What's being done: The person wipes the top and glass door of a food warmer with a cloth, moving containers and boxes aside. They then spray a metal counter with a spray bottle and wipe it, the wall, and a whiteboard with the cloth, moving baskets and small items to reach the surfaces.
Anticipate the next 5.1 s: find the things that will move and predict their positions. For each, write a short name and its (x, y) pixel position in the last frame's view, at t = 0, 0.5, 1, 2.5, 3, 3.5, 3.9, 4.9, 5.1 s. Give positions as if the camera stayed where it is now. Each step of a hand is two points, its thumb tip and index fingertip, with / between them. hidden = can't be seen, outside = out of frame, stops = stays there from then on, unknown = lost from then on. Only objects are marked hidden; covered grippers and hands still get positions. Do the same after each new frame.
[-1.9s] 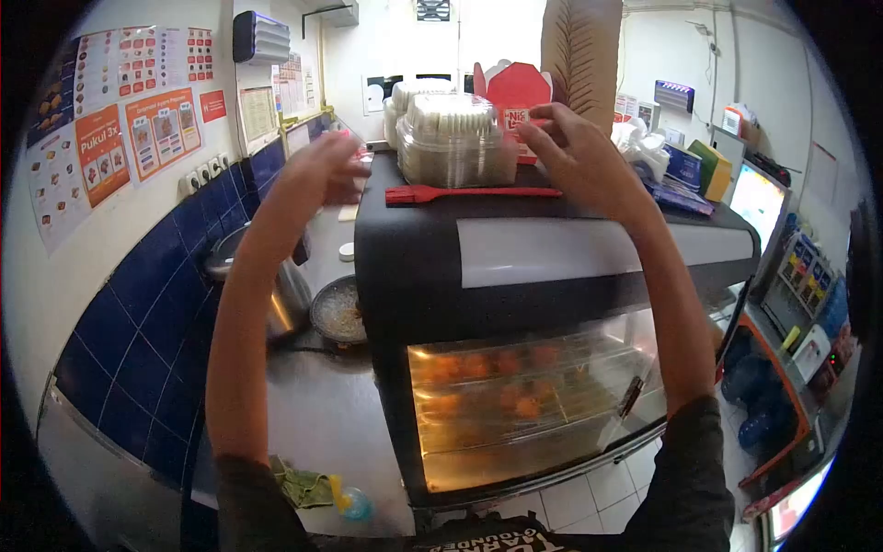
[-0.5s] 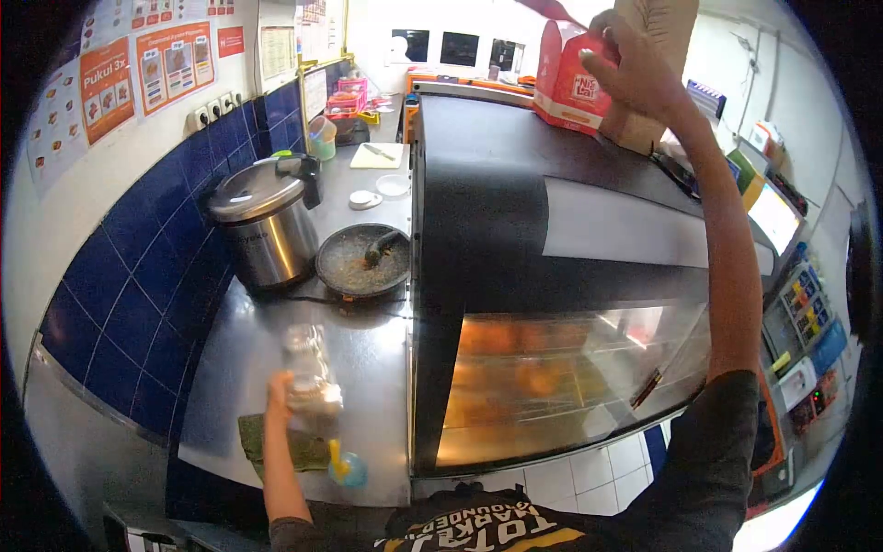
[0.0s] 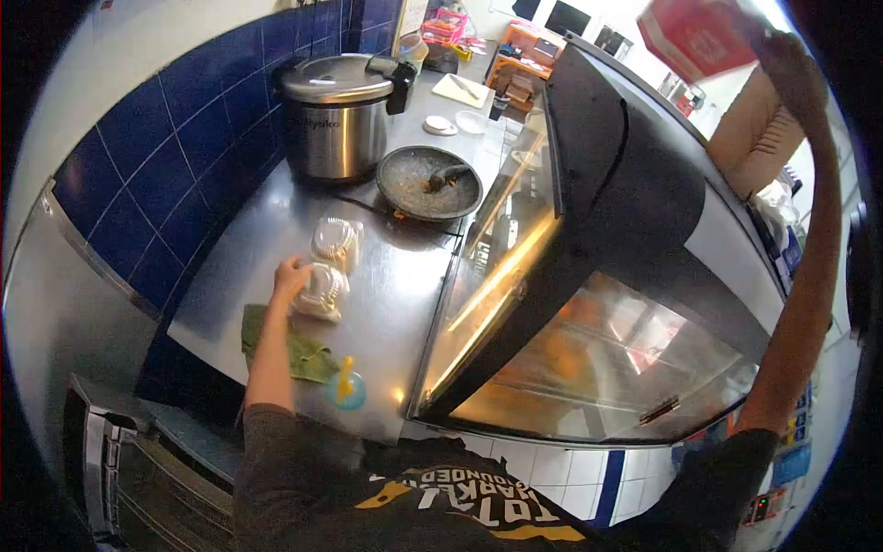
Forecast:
stack of clear plastic clamshell containers: (330, 269) (313, 260) (296, 251) stops
red silicone brush: (590, 126) (446, 211) (368, 263) (384, 360) stops
red paper food cartons: (697, 34) (522, 141) (380, 251) stops

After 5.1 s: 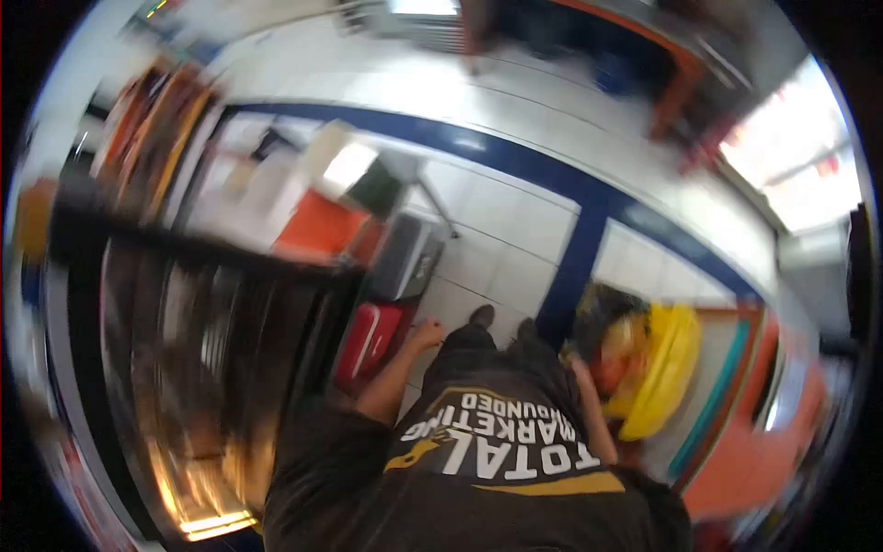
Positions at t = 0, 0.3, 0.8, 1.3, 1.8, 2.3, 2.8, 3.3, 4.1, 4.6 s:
yellow trash bin lid: (666, 370) (630, 347) hidden hidden hidden hidden hidden hidden hidden hidden
green cloth: (276, 528) (276, 528) (276, 528) (276, 528) (276, 528) (276, 528) (276, 528) (276, 528) (276, 524) (237, 543)
left hand: (442, 330)/(442, 331) (454, 387)/(453, 390) (437, 464)/(441, 461) (314, 515)/(314, 515) (273, 521)/(274, 524) (270, 513)/(268, 516) (256, 531)/(265, 532) (271, 535)/(274, 530) (271, 527)/(280, 534) (234, 544)/(240, 543)
right hand: (570, 362)/(569, 364) (546, 371)/(549, 368) (449, 378)/(453, 377) (340, 443)/(339, 435) (219, 523)/(215, 514) (195, 538)/(190, 537) (273, 541)/(251, 530) (275, 533)/(270, 527) (269, 529)/(258, 524) outside

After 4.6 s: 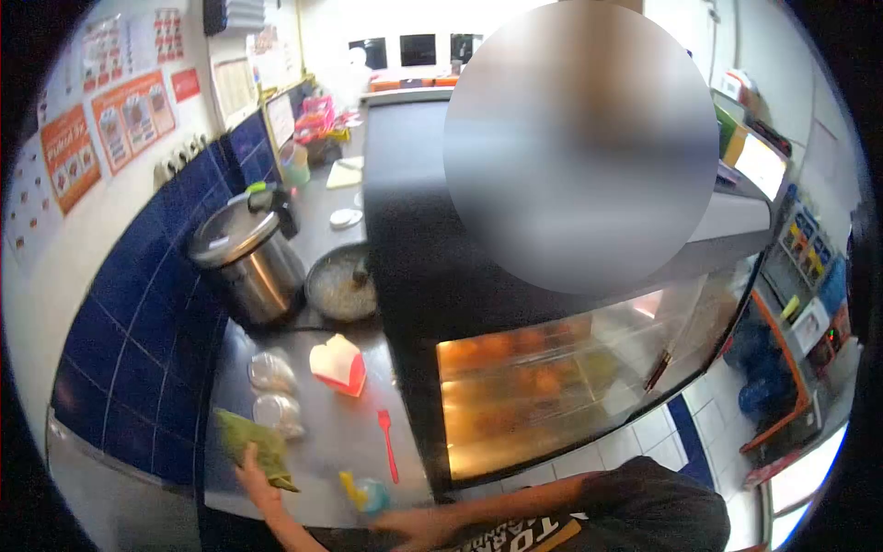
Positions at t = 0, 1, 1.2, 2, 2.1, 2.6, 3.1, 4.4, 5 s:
green cloth: (254, 446) (460, 95) (560, 140) (586, 153) (585, 150) (615, 157) (656, 146) stops
tall stack of brown cardboard trays: hidden (647, 60) (661, 74) outside outside outside stops
blue disposable glove box: (697, 158) (697, 158) (697, 158) (697, 158) (697, 158) (697, 158) (697, 158) (695, 154) (696, 125)
bunch of white plastic gloves: (653, 105) (653, 105) (653, 105) (653, 105) (653, 105) (653, 105) (653, 105) (637, 69) (661, 35)
left hand: (250, 443)/(238, 443) (432, 108)/(420, 82) (501, 157)/(510, 127) (515, 182)/(519, 134) (522, 184)/(524, 136) (551, 169)/(520, 133) (631, 116)/(588, 71) (642, 49)/(614, 40) (656, 20)/outside
right hand: outside/(368, 531) (575, 68)/(637, 33) (579, 67)/(631, 30) (482, 57)/outside (462, 56)/outside (545, 67)/(550, 14) (679, 115)/(674, 85) (690, 167)/(658, 102) (685, 121)/(710, 60)

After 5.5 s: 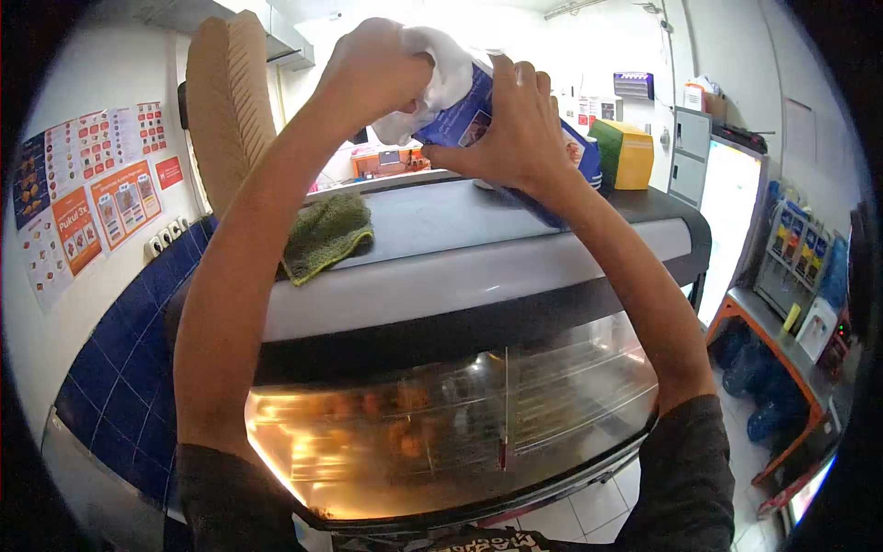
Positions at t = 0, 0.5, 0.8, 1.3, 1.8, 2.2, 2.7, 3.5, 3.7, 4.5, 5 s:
green cloth: (323, 236) (323, 236) (323, 236) (323, 236) (323, 236) (323, 236) (335, 222) (401, 249) (406, 289) (275, 303) (272, 307)
blue disposable glove box: (499, 142) (499, 123) (483, 120) (495, 130) (503, 136) (502, 140) (563, 103) (459, 139) (426, 164) (401, 217) (355, 214)
bunch of white plastic gloves: (430, 80) (421, 28) (431, 22) (496, 41) (525, 63) (521, 79) (561, 52) (358, 91) (319, 152) (305, 189) (299, 177)
left hand: (417, 64)/(405, 63) (403, 10)/(411, 9) outside (460, 35)/(462, 1) (492, 64)/(477, 66) (465, 76)/(455, 72) (326, 262)/(325, 228) (434, 301)/(457, 259) (458, 351)/(478, 322) (273, 355)/(283, 315) (281, 363)/(292, 327)
right hand: (439, 150)/(497, 61) (440, 133)/(503, 40) (438, 134)/(497, 45) (448, 119)/(490, 56) (451, 128)/(501, 64) (446, 123)/(494, 70) (522, 63)/(576, 22) (387, 151)/(386, 92) (368, 194)/(357, 144) (319, 233)/(347, 198) (302, 175)/(343, 163)

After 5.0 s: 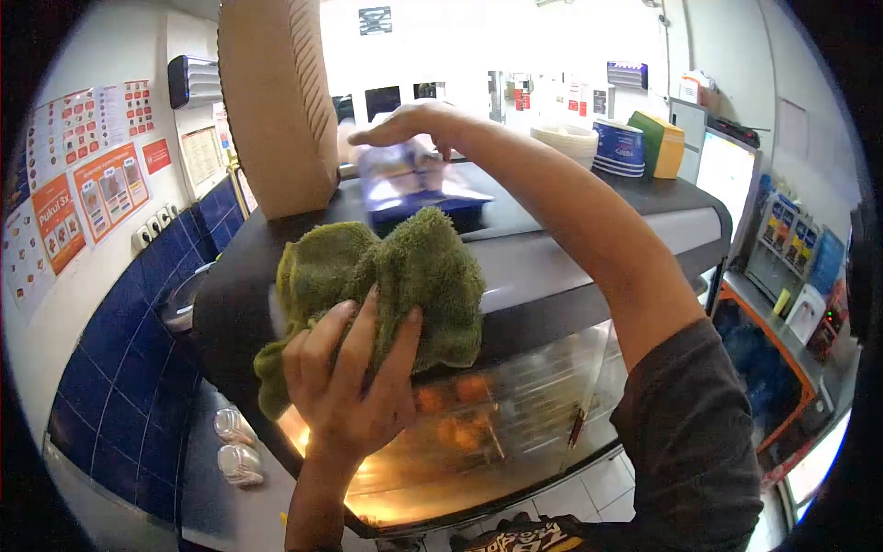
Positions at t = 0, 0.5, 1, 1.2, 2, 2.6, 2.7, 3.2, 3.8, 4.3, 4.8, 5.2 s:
green cloth: (379, 294) (504, 261) (524, 202) (515, 185) (656, 233) (637, 246) (636, 247) (633, 247) (607, 251) (606, 216) (567, 191) (683, 202)
bunch of white plastic gloves: (350, 142) (392, 134) stops
stack of white divided trays: (566, 145) (563, 147) (681, 137) (697, 145) (599, 140) (487, 147) stops
stack of blue paper bowls: (618, 148) (618, 148) (618, 148) (618, 148) (618, 148) (617, 150) (610, 146) (581, 155) (625, 170) (701, 146) (751, 202) (744, 218)
left hand: (380, 366)/(404, 318) (494, 310)/(516, 268) (542, 181)/(514, 168) (537, 167)/(517, 159) (644, 260)/(654, 224) (650, 271)/(668, 236) (650, 272)/(666, 237) (648, 258)/(663, 221) (605, 173)/(591, 158) (592, 141)/(571, 114) (578, 165)/(558, 167) (675, 204)/(660, 189)
right hand: (352, 141)/(388, 134) (556, 164)/(558, 130) (664, 146)/(660, 119) (679, 162)/(678, 133) (598, 147)/(590, 124) (607, 150)/(608, 126) (609, 142)/(610, 123) (595, 121)/(582, 141) (639, 130)/(616, 136) (711, 153)/(714, 126) (769, 211)/(772, 189) (759, 225)/(765, 201)

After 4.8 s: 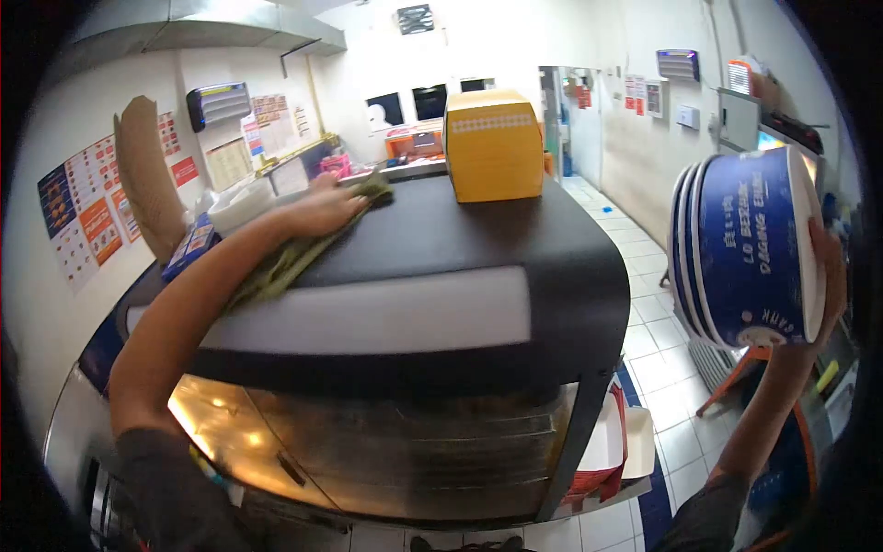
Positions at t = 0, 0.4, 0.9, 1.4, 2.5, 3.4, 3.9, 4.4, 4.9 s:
green cloth: (310, 241) (364, 270) (380, 284) (394, 330) (353, 280) (486, 240) (542, 368) (432, 346) (276, 371)
stack of blue paper bowls: (745, 248) (743, 278) (706, 207) (299, 181) (289, 201) stops
stack of yellow and green cartons: (494, 146) (494, 146) (494, 146) (494, 146) (571, 120) (637, 127) (514, 149) (516, 153) (449, 174)
left hand: (361, 200)/(360, 202) (380, 268)/(397, 236) (428, 300)/(439, 254) (422, 388)/(452, 337) (393, 194)/(391, 191) (549, 193)/(550, 188) (534, 386)/(558, 349) (478, 358)/(454, 293) (281, 339)/(264, 295)
right hand: (790, 277)/(808, 220) (776, 299)/(799, 246) (743, 276)/(775, 168) (303, 125)/(327, 137) (587, 85)/(568, 92) (665, 95)/(640, 93) (537, 91)/(508, 112) (587, 97)/(568, 87) (500, 361)/(486, 315)

